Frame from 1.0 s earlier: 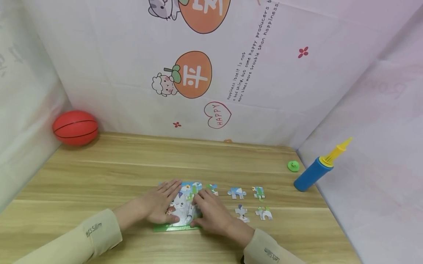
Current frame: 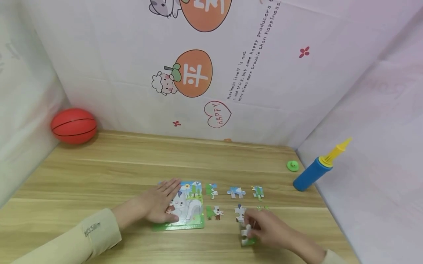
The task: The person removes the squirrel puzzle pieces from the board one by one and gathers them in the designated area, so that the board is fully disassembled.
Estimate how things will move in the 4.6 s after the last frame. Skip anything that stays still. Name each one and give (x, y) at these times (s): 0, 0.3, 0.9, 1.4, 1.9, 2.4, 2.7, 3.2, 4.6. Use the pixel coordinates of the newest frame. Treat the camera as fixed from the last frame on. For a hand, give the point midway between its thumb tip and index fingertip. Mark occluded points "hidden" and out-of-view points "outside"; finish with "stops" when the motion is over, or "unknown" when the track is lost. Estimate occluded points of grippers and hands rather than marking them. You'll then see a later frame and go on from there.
white and green corner puzzle piece: (247, 235) (270, 247) stops
white squirrel body puzzle piece: (180, 220) (180, 220) (180, 220) (180, 220) (180, 220) (175, 220) (175, 219) (175, 218) (243, 244)
right hand: (250, 232) (271, 242) (272, 244) (268, 242) (219, 219) (179, 216) (178, 218) (179, 217) (244, 242)

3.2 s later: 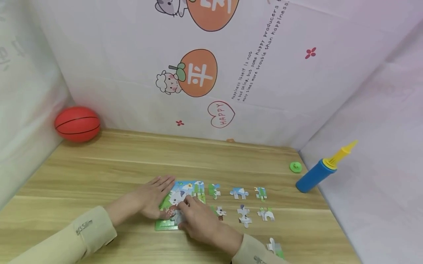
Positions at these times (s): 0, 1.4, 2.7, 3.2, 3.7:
white squirrel body puzzle piece: (178, 218) (246, 246) (252, 244) stops
right hand: (182, 217) (247, 243) (173, 220) (172, 223) (169, 218)

